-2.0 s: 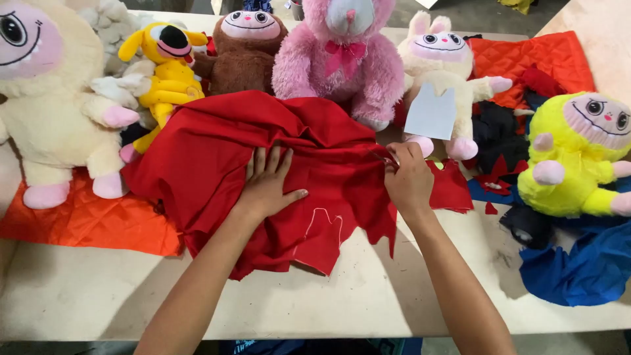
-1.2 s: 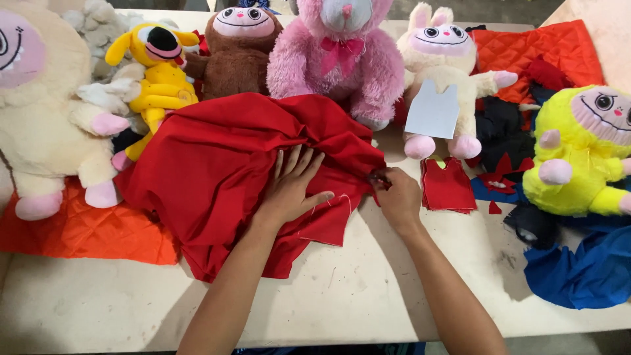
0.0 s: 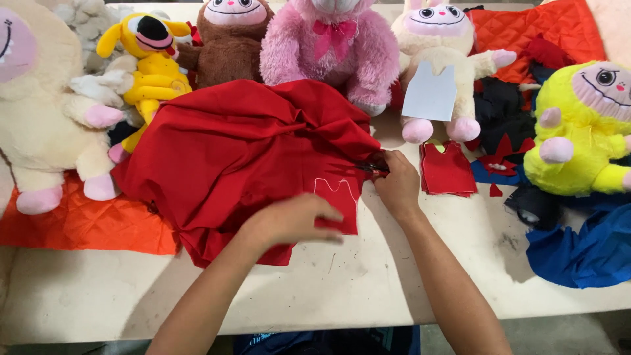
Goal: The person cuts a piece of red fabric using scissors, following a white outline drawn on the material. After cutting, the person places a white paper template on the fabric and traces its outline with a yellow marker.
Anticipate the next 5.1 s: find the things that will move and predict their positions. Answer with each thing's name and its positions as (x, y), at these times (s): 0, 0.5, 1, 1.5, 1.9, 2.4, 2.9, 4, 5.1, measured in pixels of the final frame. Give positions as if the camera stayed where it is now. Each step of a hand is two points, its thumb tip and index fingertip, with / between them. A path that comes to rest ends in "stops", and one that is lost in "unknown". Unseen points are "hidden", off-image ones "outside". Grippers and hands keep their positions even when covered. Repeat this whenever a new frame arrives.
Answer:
small black thread snip scissors: (374, 167) (379, 161) (362, 179) (356, 176) (373, 151) (386, 154) (390, 158) (368, 166) (340, 181)
left hand: (339, 238)/(340, 222) (351, 200)/(333, 151) (347, 205)/(334, 151) (347, 208)/(334, 154) (344, 193)/(348, 217) (319, 171)/(321, 177) (345, 179)/(329, 170) (310, 149)/(312, 139) (320, 172)/(313, 161)
right hand: (379, 171)/(377, 158) (371, 164)/(371, 165) (359, 187)/(365, 179) (351, 184)/(360, 177) (365, 157)/(360, 162) (371, 152)/(374, 139) (374, 158)/(373, 149) (358, 167)/(349, 160) (352, 173)/(333, 198)

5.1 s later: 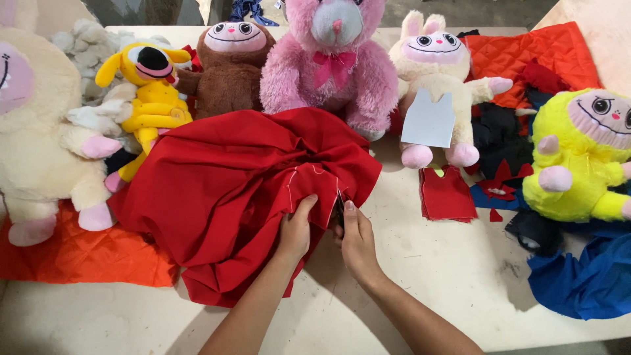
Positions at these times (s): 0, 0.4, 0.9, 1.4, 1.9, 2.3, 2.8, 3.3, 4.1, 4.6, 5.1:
small black thread snip scissors: (340, 208) (344, 209) (349, 209) (350, 208) (349, 205) (352, 205) (352, 204) (355, 204) (352, 204) (371, 183) (403, 135)
left hand: (320, 197)/(313, 185) (330, 212)/(323, 201) (341, 212)/(332, 195) (340, 210)/(332, 196) (337, 211)/(330, 197) (347, 215)/(335, 199) (344, 218)/(331, 202) (352, 216)/(341, 203) (348, 215)/(337, 204) (341, 212)/(327, 193) (314, 157)/(296, 135)
right hand: (352, 200)/(333, 225) (356, 198)/(337, 218) (361, 197)/(343, 218) (361, 196)/(344, 221) (361, 193)/(344, 220) (361, 191)/(348, 220) (361, 191)/(349, 218) (365, 192)/(352, 220) (360, 192)/(349, 219) (368, 187)/(360, 179) (381, 129)/(378, 155)

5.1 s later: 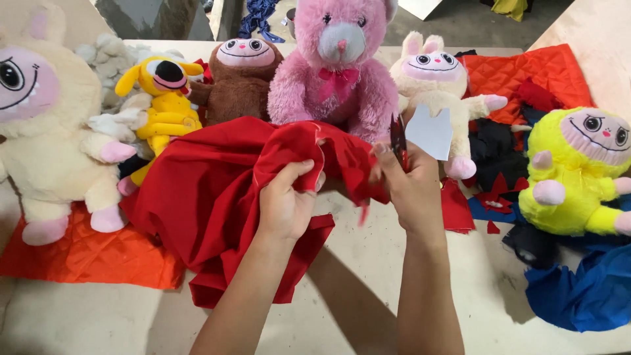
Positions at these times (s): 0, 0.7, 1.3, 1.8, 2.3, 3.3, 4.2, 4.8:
large red fabric with white outline: (248, 195) (261, 188) (267, 190) (257, 191) (250, 192) (251, 191) (243, 190) (246, 190)
small black thread snip scissors: (398, 142) (441, 149) (413, 145) (398, 148) (371, 174) (350, 195) (342, 193) (337, 193)
left hand: (316, 160)/(300, 140) (374, 197)/(365, 232) (346, 209)/(346, 140) (313, 170)/(315, 169) (292, 148)/(293, 123) (299, 188)/(302, 165) (315, 198)/(324, 158) (311, 196)/(317, 151)
right hand: (379, 136)/(375, 160) (417, 144)/(433, 131) (404, 207)/(411, 179) (368, 166)/(369, 148) (343, 208)/(346, 181) (341, 198)/(333, 197) (352, 179)/(361, 208) (344, 181)/(352, 212)

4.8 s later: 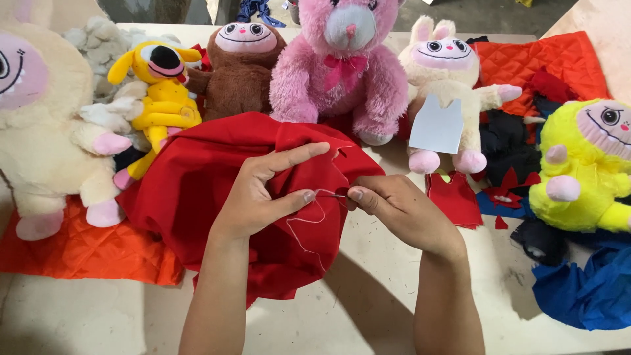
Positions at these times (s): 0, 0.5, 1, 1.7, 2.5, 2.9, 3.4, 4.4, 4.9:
large red fabric with white outline: (246, 194) (248, 194) (248, 194) (246, 193) (247, 193) (248, 193) (245, 196) (279, 190) (281, 192)
small black thread snip scissors: (344, 196) (341, 196) (339, 193) (337, 193) (338, 195) (341, 197) (406, 170) (478, 143) (533, 142)
left hand: (316, 200)/(323, 152) (315, 199)/(322, 147) (311, 196)/(317, 145) (316, 198)/(323, 145) (320, 201)/(329, 150) (319, 203)/(330, 153) (320, 208)/(329, 158) (378, 286)/(380, 263) (368, 214)/(383, 211)
right hand: (351, 184)/(359, 217) (347, 182)/(354, 214) (350, 179)/(354, 213) (348, 181)/(349, 214) (345, 181)/(351, 215) (348, 183)/(355, 214) (391, 170)/(384, 184) (471, 139)/(450, 137) (496, 134)/(505, 137)

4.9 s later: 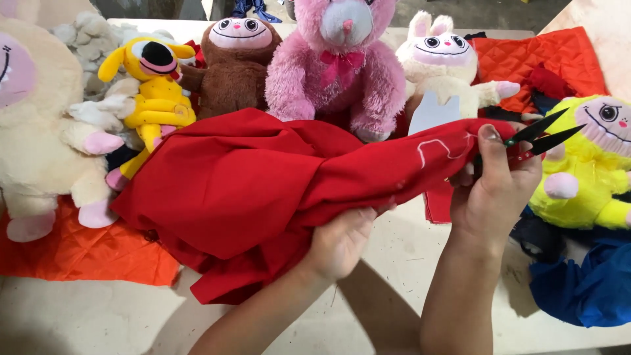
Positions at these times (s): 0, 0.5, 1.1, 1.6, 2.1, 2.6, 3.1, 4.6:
large red fabric with white outline: (276, 192) (283, 200) (281, 194) (279, 186) (258, 179) (254, 182) (258, 184) (260, 190)
small black thread snip scissors: (530, 140) (529, 142) (486, 134) (476, 151) (319, 187) (310, 185) (331, 182) (337, 188)
left hand: (364, 214)/(379, 211) (391, 258)/(403, 250) (351, 205)/(379, 189) (345, 190)/(355, 198) (285, 159)/(313, 142) (283, 151)/(291, 174) (320, 157)/(323, 179) (326, 182)/(330, 204)
right hand: (493, 133)/(503, 135) (484, 133)/(499, 131) (455, 147)/(458, 116) (445, 164)/(451, 141) (327, 205)/(324, 216) (320, 196)/(316, 225) (342, 178)/(313, 207) (346, 190)/(322, 184)

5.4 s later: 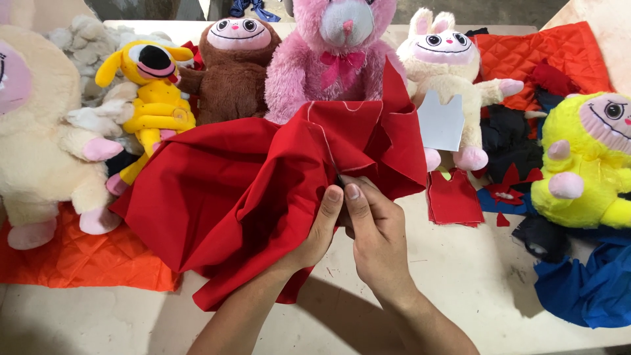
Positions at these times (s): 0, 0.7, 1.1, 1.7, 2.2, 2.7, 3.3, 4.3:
large red fabric with white outline: (262, 192) (269, 196) (271, 194) (276, 195) (278, 197) (278, 196) (279, 195) (266, 196)
small black thread snip scissors: (341, 186) (348, 183) (354, 181) (363, 177) (366, 175) (370, 173) (373, 172) (370, 202)
left hand: (336, 187)/(341, 203) (351, 194)/(359, 209) (359, 202)/(358, 208) (372, 204)/(370, 194) (367, 217)/(362, 185) (369, 222)/(357, 175) (370, 225)/(355, 171) (313, 179)/(328, 179)
right hand: (348, 191)/(325, 186) (359, 181)/(342, 223) (364, 181)/(350, 225) (373, 184)/(356, 222) (378, 187)/(362, 221) (383, 187)/(366, 226) (387, 187)/(374, 232) (379, 212)/(370, 218)

